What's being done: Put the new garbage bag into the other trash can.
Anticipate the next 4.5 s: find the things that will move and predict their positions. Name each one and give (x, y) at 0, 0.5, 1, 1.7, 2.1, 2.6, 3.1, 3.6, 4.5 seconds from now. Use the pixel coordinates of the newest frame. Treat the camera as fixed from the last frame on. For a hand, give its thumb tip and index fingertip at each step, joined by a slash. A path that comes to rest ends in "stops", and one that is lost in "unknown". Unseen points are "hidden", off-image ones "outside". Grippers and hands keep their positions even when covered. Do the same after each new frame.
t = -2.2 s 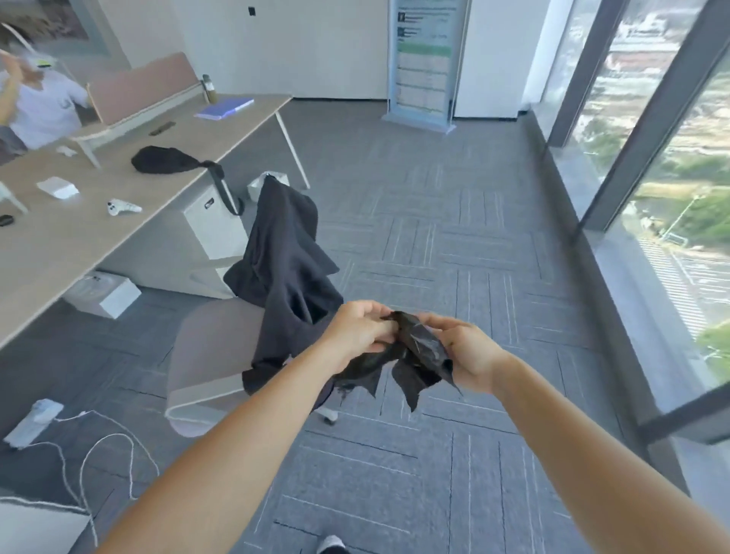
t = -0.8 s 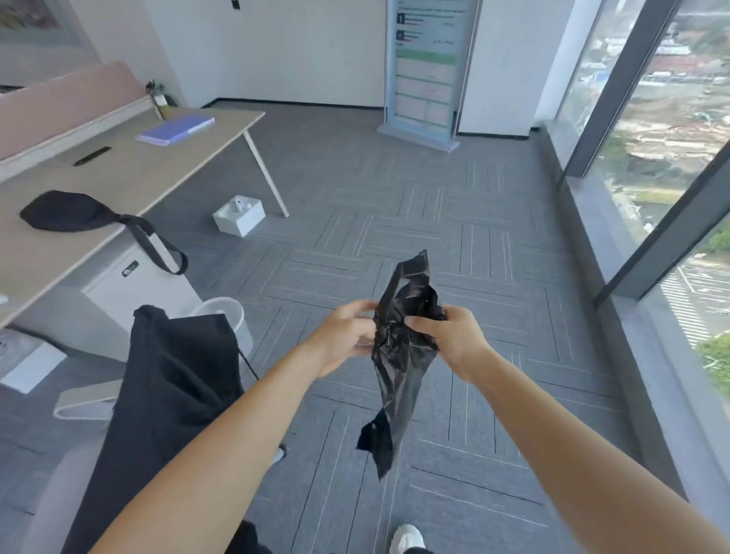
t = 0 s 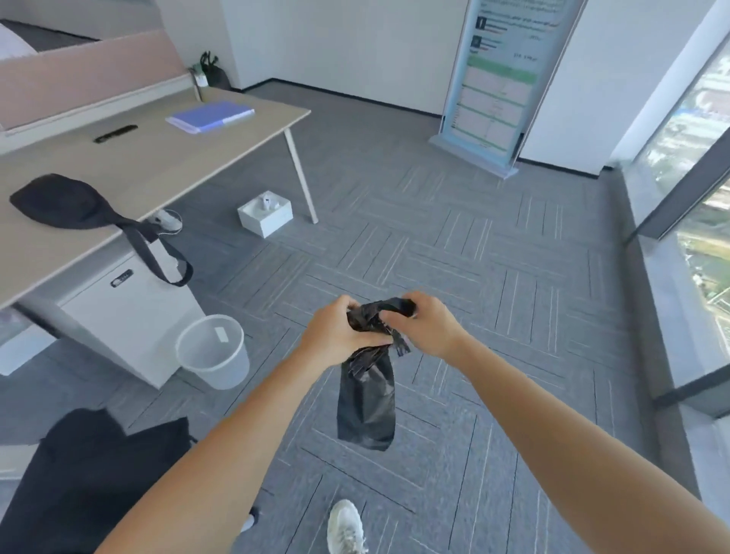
black plastic garbage bag: (368, 377) (318, 282) (326, 241) (302, 217) (269, 231) (209, 240) (196, 220) (234, 220) (228, 225)
left hand: (390, 338)/(364, 317) (300, 234)/(290, 219) (304, 196)/(286, 191) (256, 219)/(256, 217) (219, 221)/(215, 209) (143, 235)/(155, 238) (130, 215)/(121, 199) (171, 216)/(192, 209) (199, 255)/(164, 229)
right hand: (379, 311)/(398, 320) (339, 235)/(340, 239) (314, 185)/(331, 181) (306, 178)/(289, 176) (262, 195)/(247, 184) (224, 176)/(206, 170) (205, 154)/(213, 156) (233, 160)/(225, 161) (247, 163)/(234, 163)

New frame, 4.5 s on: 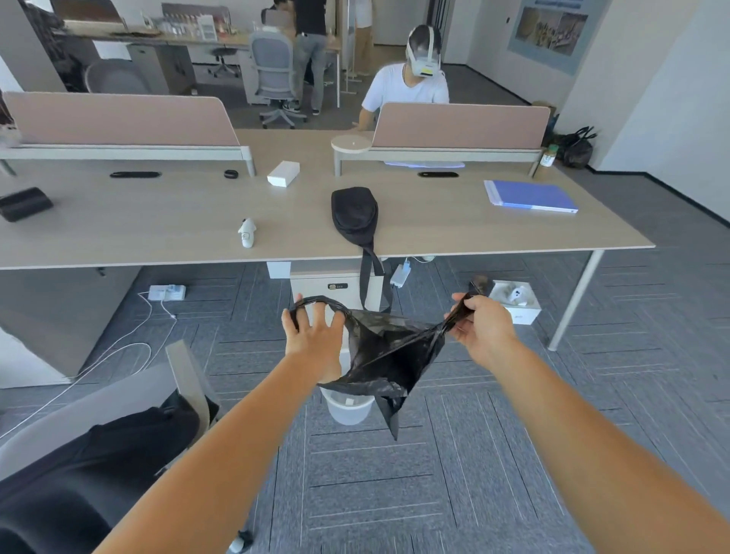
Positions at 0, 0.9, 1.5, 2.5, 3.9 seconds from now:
black plastic garbage bag: (386, 356) (380, 335) (369, 336) (368, 319) (360, 339)
left hand: (335, 362)/(336, 313) (321, 326)/(340, 298) (332, 362)/(320, 322) (304, 350)/(301, 315) (313, 308)/(309, 311)
right hand: (467, 308)/(451, 300) (446, 309)/(442, 311) (415, 331)/(430, 334) (437, 354)/(446, 321) (405, 305)/(396, 310)

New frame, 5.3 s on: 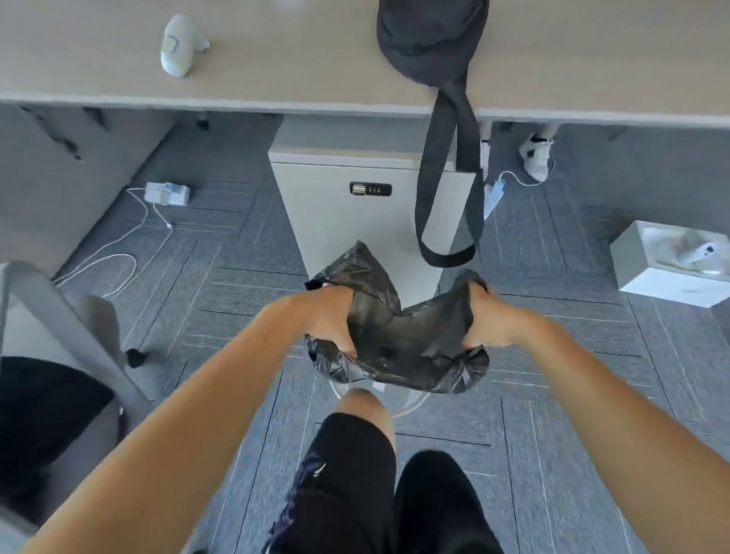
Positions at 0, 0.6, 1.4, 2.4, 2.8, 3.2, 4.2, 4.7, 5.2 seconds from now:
black plastic garbage bag: (399, 337) (410, 360) (416, 370) (383, 378) (385, 372) (381, 372) (380, 362) stops
left hand: (352, 360)/(347, 330) (364, 388)/(355, 328) (396, 423)/(387, 334) (331, 409)/(348, 340) (335, 400)/(344, 333) (337, 399)/(342, 348) (342, 324)/(341, 332) (349, 345)/(343, 327) (383, 337)/(376, 297)
right hand: (461, 340)/(472, 287) (469, 346)/(488, 278) (474, 358)/(486, 321) (452, 387)/(437, 347) (449, 389)/(442, 334) (446, 391)/(440, 348) (414, 335)/(418, 331) (394, 345)/(381, 332) (395, 334)/(391, 305)

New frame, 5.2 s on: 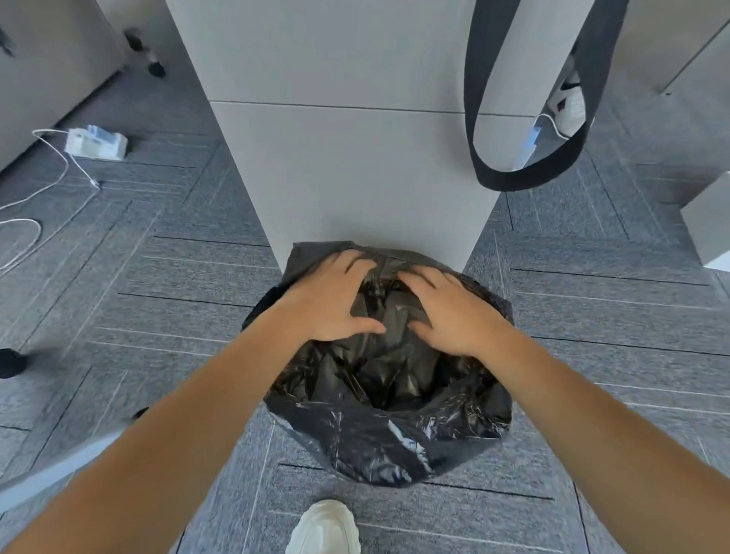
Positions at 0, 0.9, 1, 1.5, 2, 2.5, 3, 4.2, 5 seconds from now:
black plastic garbage bag: (384, 366) (384, 378) (382, 384) (389, 407) (396, 406) (403, 403) (394, 387) (392, 384) (387, 378)
left hand: (387, 327)/(375, 258) (283, 313)/(298, 300) (299, 326)/(308, 314) (287, 356)/(296, 345) (285, 427)/(312, 363) (296, 461)/(298, 447) (314, 481)/(309, 458) (348, 329)/(336, 285) (367, 431)/(369, 391)
right hand: (408, 323)/(400, 272) (470, 323)/(457, 315) (470, 330)/(455, 323) (457, 394)/(450, 381) (440, 434)/(444, 407) (470, 475)/(465, 469) (479, 477)/(467, 479) (443, 339)/(430, 326) (414, 409)/(410, 396)

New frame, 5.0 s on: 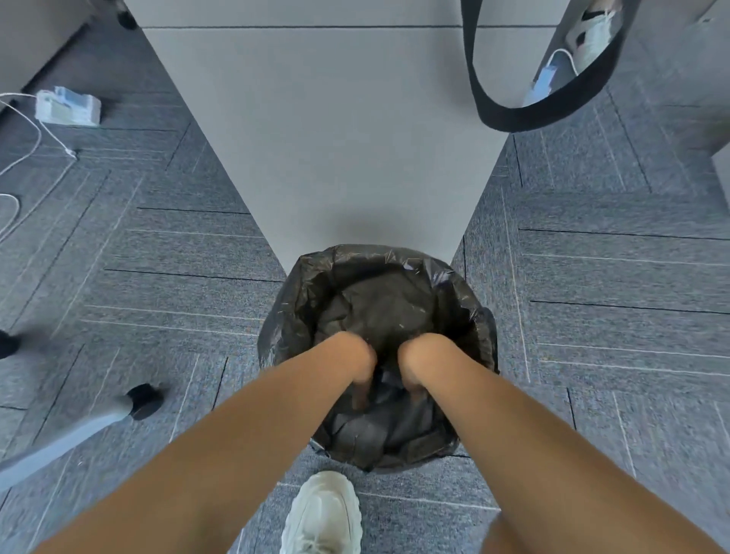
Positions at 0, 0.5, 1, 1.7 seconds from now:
black plastic garbage bag: (382, 352) (379, 365) (380, 368) (386, 361)
left hand: (362, 406)/(366, 364) (365, 379)/(361, 363) (358, 419)/(363, 376) (358, 308)/(364, 299)
right hand: (411, 383)/(408, 369) (392, 347)/(386, 343) (397, 370)/(398, 360) (430, 317)/(417, 322)

